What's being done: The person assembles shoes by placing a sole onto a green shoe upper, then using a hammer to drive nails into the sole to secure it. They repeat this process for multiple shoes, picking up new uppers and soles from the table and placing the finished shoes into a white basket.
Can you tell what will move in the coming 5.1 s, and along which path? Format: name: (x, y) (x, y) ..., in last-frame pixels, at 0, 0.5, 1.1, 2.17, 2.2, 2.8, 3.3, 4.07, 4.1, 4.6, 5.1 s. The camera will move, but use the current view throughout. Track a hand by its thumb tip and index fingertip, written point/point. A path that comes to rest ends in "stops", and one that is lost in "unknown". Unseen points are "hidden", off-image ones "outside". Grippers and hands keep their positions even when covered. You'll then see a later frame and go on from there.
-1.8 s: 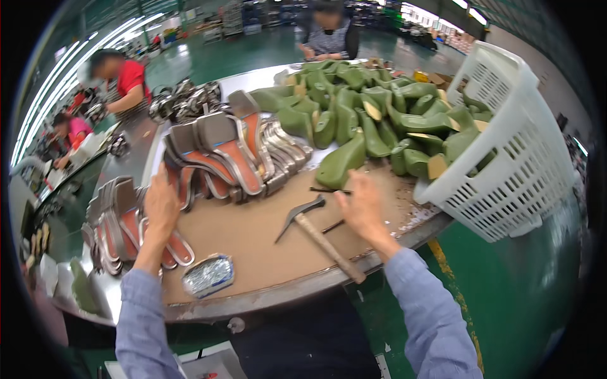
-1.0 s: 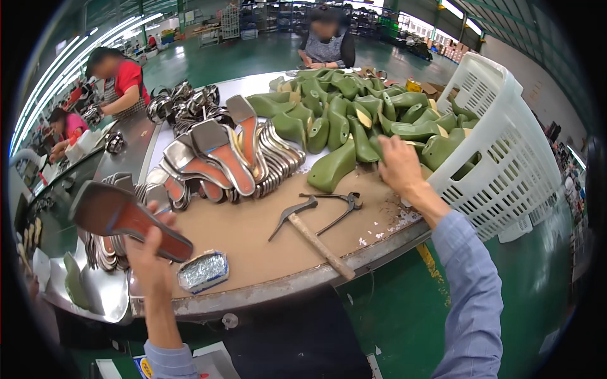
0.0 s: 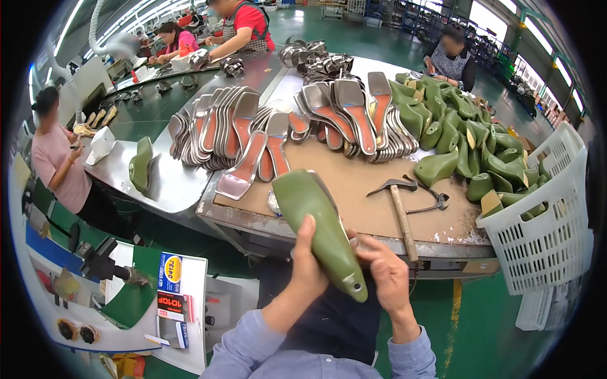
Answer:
wooden-handled hammer: (401, 214) (401, 214) (401, 214) (401, 214) (401, 214) (401, 214) (403, 205) (394, 229) (393, 230) (385, 232) (391, 243)
silver and orange sole: (334, 210) (266, 218) (250, 255) (268, 270) (268, 269) (257, 248) stops
green shoe last: (320, 232) (276, 242) (253, 240) (275, 250) (276, 249) (262, 240) stops
left hand: (302, 215)/(335, 214) (217, 199)/(224, 183) (202, 243)/(200, 227) (290, 236)/(291, 233) (289, 236)/(291, 233) (286, 237)/(280, 230) (293, 238)/(295, 233) (295, 243)/(296, 238) (295, 243)/(296, 238) (294, 243)/(295, 239) (300, 247)/(301, 243)
right hand: (366, 264)/(364, 239) (307, 253)/(314, 230) (298, 259)/(289, 240) (297, 266)/(291, 254) (297, 266)/(291, 253) (288, 271)/(291, 241) (412, 228)/(410, 209) (398, 256)/(401, 238) (398, 256)/(401, 238) (389, 260)/(394, 238) (389, 291)/(398, 263)

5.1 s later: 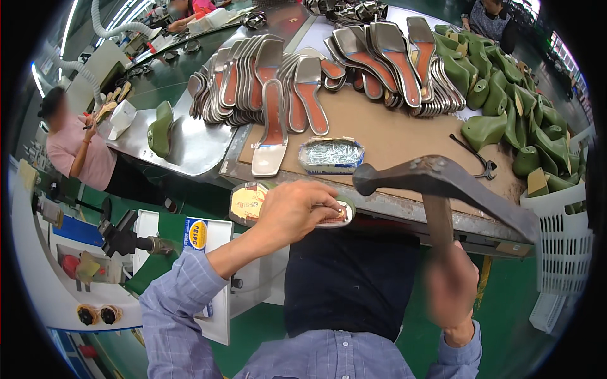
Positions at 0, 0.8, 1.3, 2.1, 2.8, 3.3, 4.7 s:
wooden-handled hammer: (438, 216) (416, 228) (399, 218) (438, 217) (443, 214) stops
black metal pincers: (479, 161) (479, 161) (479, 161) (479, 161) (495, 180) (399, 184) (477, 163)
silver and orange sole: (289, 208) (295, 206) (292, 206) (295, 205) (302, 210) (302, 210) (291, 205)
green shoe last: (294, 208) (295, 206) (292, 206) (295, 205) (301, 195) (301, 195) (296, 201)
left hand: (335, 213)/(336, 208) (315, 230)/(321, 194) (318, 229)/(321, 196) (317, 229)/(317, 198) (332, 153)/(328, 150) (334, 140)/(327, 137) (323, 196)/(321, 188)
right hand: (430, 276)/(447, 247) (415, 270)/(428, 245) (412, 264)/(421, 232) (432, 244)/(440, 226) (507, 188)/(506, 191) (417, 150)/(428, 147) (381, 190)/(388, 179)

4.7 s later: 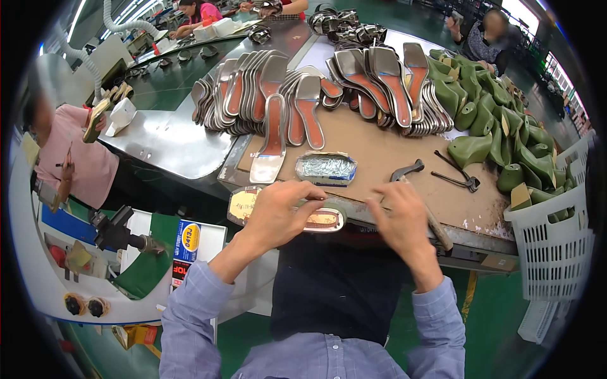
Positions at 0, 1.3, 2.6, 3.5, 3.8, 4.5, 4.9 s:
wooden-handled hammer: (427, 210) (408, 220) (384, 219) (428, 232) (427, 195) (429, 198) (433, 209)
green shoe last: (290, 208) (289, 212) (287, 212) (289, 213) (289, 219) (166, 122) (138, 158)
left hand: (318, 203)/(317, 196) (328, 222)/(327, 215) (313, 234)/(313, 205) (316, 235)/(313, 206) (313, 224)/(317, 190) (165, 127)/(151, 123) (274, 132)/(277, 130)
right hand: (371, 201)/(378, 191) (409, 266)/(416, 238) (397, 263)/(401, 235) (385, 265)/(395, 240) (430, 222)/(432, 201) (437, 232)/(437, 214) (455, 211)/(468, 195)

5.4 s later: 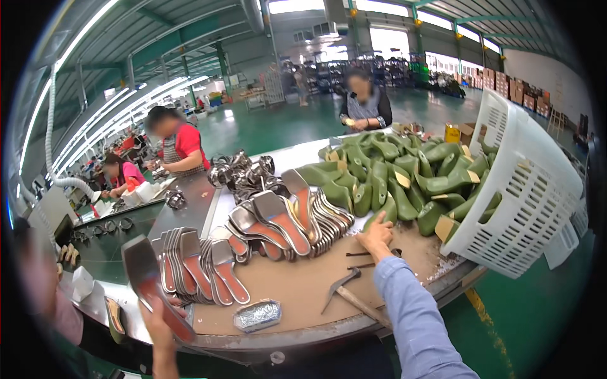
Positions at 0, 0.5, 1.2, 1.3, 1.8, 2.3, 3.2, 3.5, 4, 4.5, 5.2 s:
wooden-handled hammer: (354, 301) (354, 301) (354, 301) (354, 301) (354, 301) (354, 301) (363, 305) (327, 327) (305, 333) (335, 333) (324, 317)
silver and orange sole: (155, 287) (187, 314) (235, 344) (235, 344) (254, 348) (248, 346) (241, 350) stops
green shoe last: (382, 214) (284, 313) (241, 356) (241, 356) (249, 360) (246, 358) stops
left hand: (152, 296)/(152, 288) (267, 305)/(299, 298) (201, 347)/(193, 335) (199, 336)/(190, 323) (268, 305)/(269, 303) (256, 303)/(251, 301) (270, 346)/(268, 345) (271, 346)/(269, 343) (277, 354)/(267, 339) (272, 360)/(260, 339) (276, 357)/(258, 337)
right hand: (356, 237)/(387, 211) (321, 337)/(325, 307) (276, 358)/(268, 337) (277, 361)/(269, 343) (280, 360)/(272, 342) (280, 359)/(271, 342) (376, 320)/(370, 303) (349, 348)/(338, 329) (329, 352)/(318, 334) (359, 356)/(351, 332) (340, 346)/(329, 325)

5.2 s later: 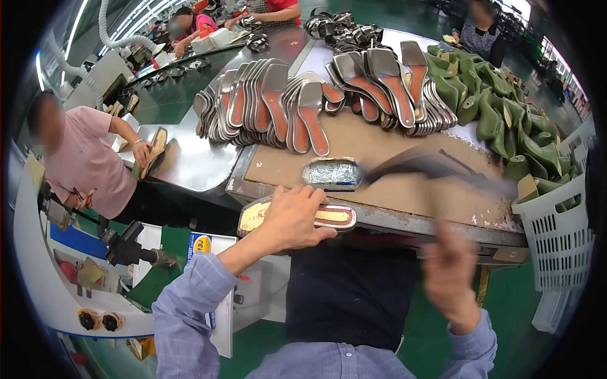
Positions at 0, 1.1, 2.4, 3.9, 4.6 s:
green shoe last: (298, 219) (301, 226) (167, 154) stops
silver and orange sole: (394, 86) (394, 86) (391, 82) hidden (294, 213)
green shoe last: hidden hidden hidden (345, 189) (296, 228)
left hand: (332, 233)/(321, 202) (332, 232)/(340, 195) (407, 117)/(379, 81) (326, 170)/(353, 147) (272, 187)/(278, 169)
right hand: (427, 244)/(438, 211) (433, 220)/(430, 200) (489, 199)/(503, 185) (363, 240)/(378, 180) (329, 234)/(318, 220)

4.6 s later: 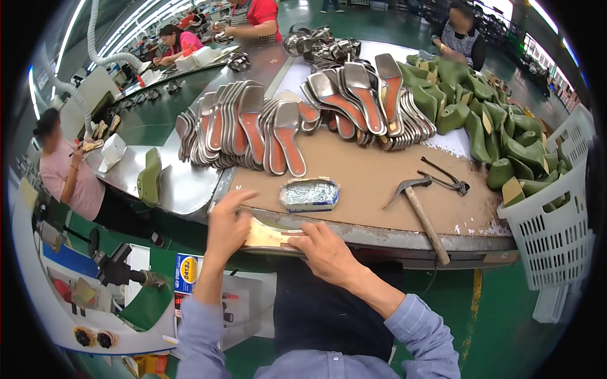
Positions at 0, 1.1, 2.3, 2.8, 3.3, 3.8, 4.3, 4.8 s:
wooden-handled hammer: (422, 216) (422, 216) (404, 223) (352, 241) (396, 243) (349, 248) (358, 237) (371, 251)
left hand: (248, 209)/(253, 192) (292, 215)/(293, 206) (306, 240)/(306, 236) (313, 245)/(306, 238) (299, 262)/(301, 232) (299, 262)/(303, 235) (300, 260)/(301, 233) (299, 260)/(297, 231)
right hand: (307, 253)/(294, 240) (304, 260)/(294, 242) (411, 250)/(413, 227) (377, 278)/(372, 250) (400, 283)/(406, 253) (382, 284)/(381, 251) (375, 278)/(376, 248) (365, 288)/(371, 260)

